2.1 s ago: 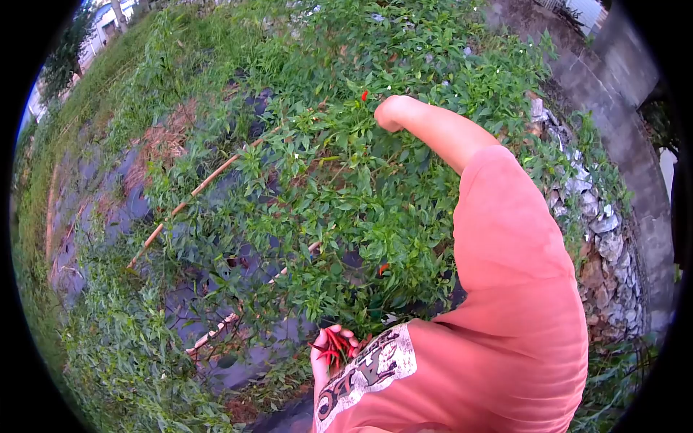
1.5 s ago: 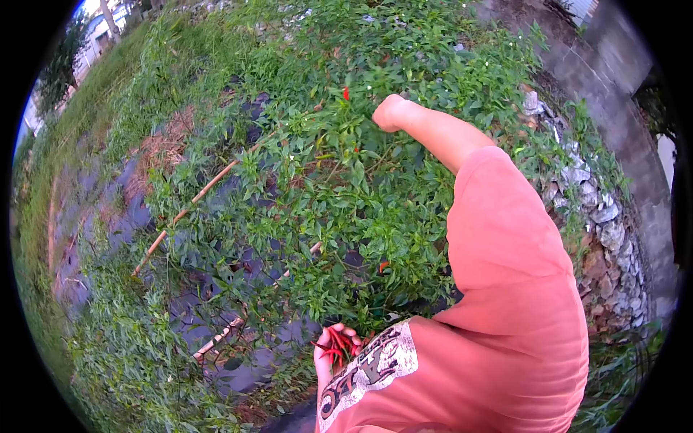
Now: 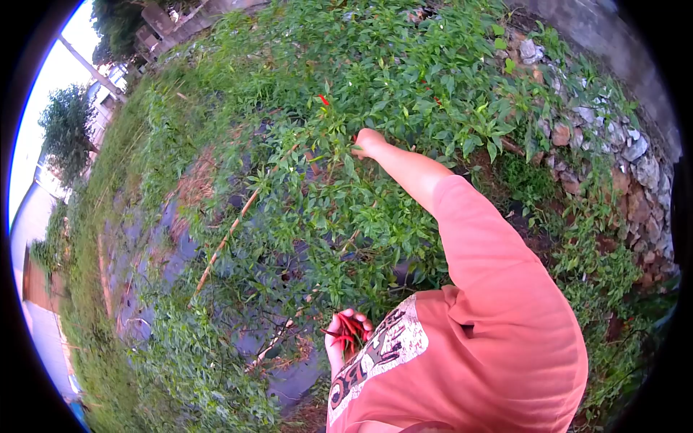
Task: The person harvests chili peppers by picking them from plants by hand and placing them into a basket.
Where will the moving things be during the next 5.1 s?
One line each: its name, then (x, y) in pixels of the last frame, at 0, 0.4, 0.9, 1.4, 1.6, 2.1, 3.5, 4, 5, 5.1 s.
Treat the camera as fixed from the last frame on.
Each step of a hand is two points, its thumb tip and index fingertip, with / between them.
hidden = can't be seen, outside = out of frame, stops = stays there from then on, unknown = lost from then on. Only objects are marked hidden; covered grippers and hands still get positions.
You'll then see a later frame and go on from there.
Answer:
bunch of red chili peppers: (349, 333) (348, 331) (335, 319) (329, 326) (345, 324) (347, 327) (350, 327) (358, 321) (351, 325) (351, 326)
small red chili pepper: (324, 100) (324, 100) (324, 100) (324, 100) (324, 100) hidden (347, 111) hidden hidden hidden
left hand: (331, 317)/(349, 313) (331, 317)/(349, 313) (320, 305)/(342, 300) (326, 301)/(342, 299) (330, 306)/(349, 303) (331, 311)/(348, 308) (333, 312)/(348, 308) (340, 304)/(358, 302) (336, 308)/(354, 307) (336, 308)/(354, 307)
right hand: (357, 153)/(362, 152) (351, 149)/(352, 154) (322, 259)/(322, 253) (341, 332)/(336, 329) (337, 268)/(335, 264) (304, 112)/(302, 113) (333, 120)/(339, 121) (334, 111)/(342, 109) (435, 120)/(431, 119) (436, 120)/(433, 119)

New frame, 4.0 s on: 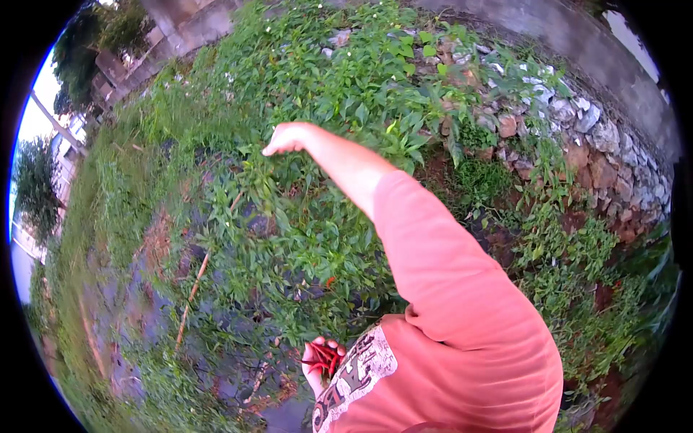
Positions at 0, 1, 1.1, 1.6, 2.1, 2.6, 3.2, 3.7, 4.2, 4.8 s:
bunch of red chili peppers: (324, 358) (318, 364) (318, 364) (317, 366) (315, 366) (316, 368) (316, 366) (316, 360) (326, 352) (374, 304)
small red chili pepper: hidden hidden hidden hidden hidden hidden hidden (457, 225) (477, 250) (508, 238)
left hand: (303, 345)/(320, 341) (300, 349)/(316, 346) (301, 349)/(317, 346) (300, 352)/(314, 349) (299, 351)/(314, 348) (299, 352)/(314, 350) (299, 351)/(314, 349) (300, 341)/(316, 341) (308, 331)/(328, 338) (366, 282)/(384, 294)
right hand: (266, 155)/(274, 151) (363, 147)/(360, 146) (365, 146)/(363, 145) (368, 154)/(368, 149) (367, 150)/(369, 145) (367, 142)/(372, 134) (362, 122)/(362, 119) (453, 197)/(441, 195) (483, 237)/(476, 233) (514, 224)/(508, 219)

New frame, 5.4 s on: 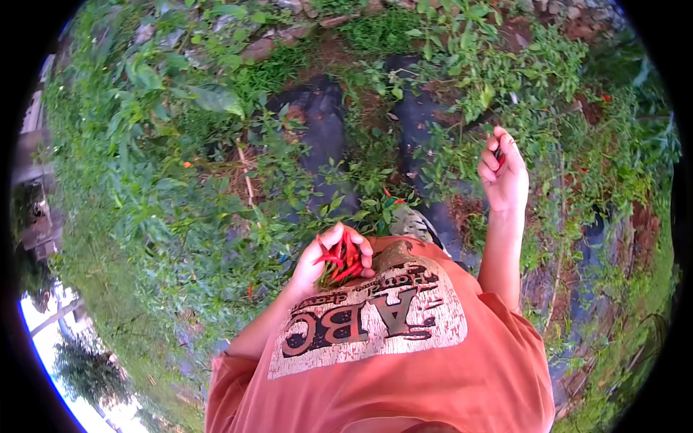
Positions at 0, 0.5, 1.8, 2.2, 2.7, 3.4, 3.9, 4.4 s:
bunch of red chili peppers: (341, 261) (373, 185) (337, 94) (315, 119) (322, 146) (324, 148) (325, 148) (328, 135)
small red chili pepper: (397, 200) (397, 200) hidden hidden hidden (362, 130) (360, 128) (374, 118)
left hand: (333, 223)/(355, 240) (382, 157)/(396, 174) (326, 89)/(334, 84) (308, 118)/(314, 114) (316, 148)/(323, 144) (317, 150)/(324, 148) (318, 149)/(324, 148) (321, 136)/(328, 134)
right hand: (508, 138)/(498, 130) (516, 143)/(509, 135) (349, 99)/(352, 97) (358, 118)/(355, 120) (353, 124)/(354, 124) (362, 131)/(363, 131) (356, 130)/(358, 129) (367, 111)/(364, 106)

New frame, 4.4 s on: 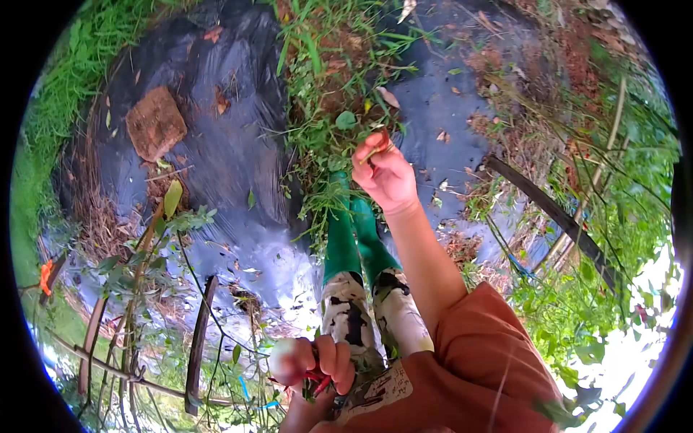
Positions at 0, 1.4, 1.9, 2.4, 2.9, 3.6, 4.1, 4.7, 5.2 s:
right hand: (380, 155)/(375, 137) (627, 312)/(630, 296) (645, 318)/(648, 301) (641, 353)/(639, 341) (632, 348)/(631, 341) (639, 351)/(640, 345) (628, 265)/(627, 258) (611, 283)/(610, 270) (627, 287)/(624, 280)

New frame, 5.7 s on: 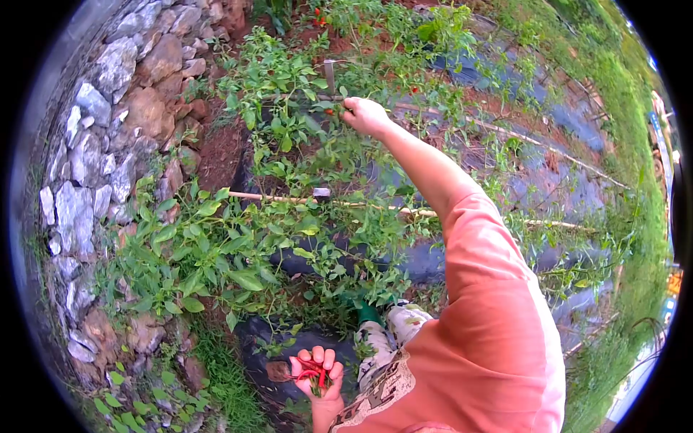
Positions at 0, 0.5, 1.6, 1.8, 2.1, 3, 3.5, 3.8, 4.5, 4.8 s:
bunch of red chili peppers: (314, 375) (317, 377) (322, 377) (345, 377) (396, 389) (577, 343) (597, 335) (603, 324) (619, 300) (605, 305)
small red chili pepper: hidden hidden hidden hidden hidden hidden (581, 346) (617, 302) (617, 271) hidden
large curved red-brown pepper: (330, 111) (328, 101) (350, 200) (381, 333) (407, 373) (571, 330) (592, 323) (598, 311) (613, 293) (599, 298)
left hand: (290, 358)/(305, 357) (292, 360)/(308, 361) (300, 358)/(319, 362) (327, 354)/(347, 358) (380, 354)/(411, 357) (580, 316)/(585, 326) (603, 305)/(604, 321) (606, 295)/(609, 308) (618, 278)/(620, 287) (601, 286)/(606, 292)
right hand: (345, 114)/(347, 110) (342, 104)/(344, 99) (370, 207)/(368, 201) (402, 341)/(399, 333) (455, 388)/(452, 385) (577, 314)/(571, 315) (591, 328)/(587, 327) (624, 295)/(623, 290) (622, 257)/(621, 255) (582, 220)/(579, 223)

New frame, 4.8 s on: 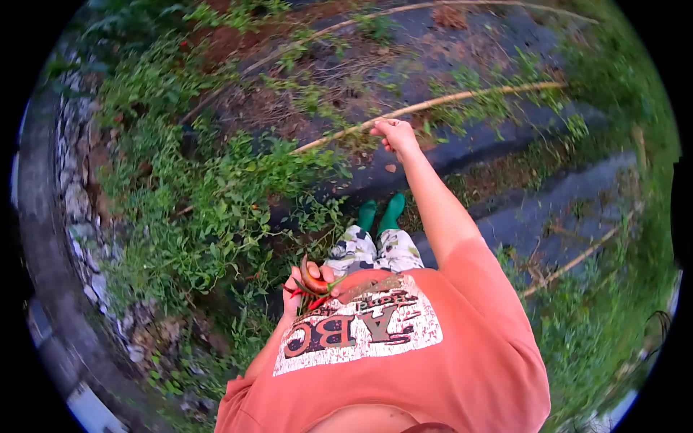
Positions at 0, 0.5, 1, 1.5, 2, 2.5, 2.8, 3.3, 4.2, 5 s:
bunch of red chili peppers: (311, 299) (284, 307) (285, 299) (282, 305) (293, 295) (299, 298) (333, 287) (578, 228) (640, 189) (661, 150)
small red chili pepper: hidden hidden hidden hidden hidden hidden hidden (666, 230) hidden (612, 218)
large curved red-brown pepper: (312, 281) (282, 293) (285, 285) (281, 292) (299, 278) (308, 280) (341, 267) (586, 207) (642, 187) (659, 145)
shriveled yellow-brown pepper: hidden hidden (363, 136) (356, 127) (342, 214) (361, 253) (493, 222) hidden (643, 195) (657, 147)
left hand: (291, 269)/(313, 276) (266, 287)/(280, 287) (266, 276)/(282, 279) (264, 282)/(282, 285) (280, 256)/(300, 273) (291, 253)/(311, 276) (322, 238)/(345, 263) (582, 170)/(597, 199) (643, 166)/(645, 184) (656, 129)/(660, 141)
right hand: (378, 123)/(378, 129) (346, 144)/(361, 146) (362, 151)/(366, 145) (359, 144)/(355, 142) (383, 241)/(359, 204) (402, 285)/(379, 237) (519, 269)/(503, 199) unknown

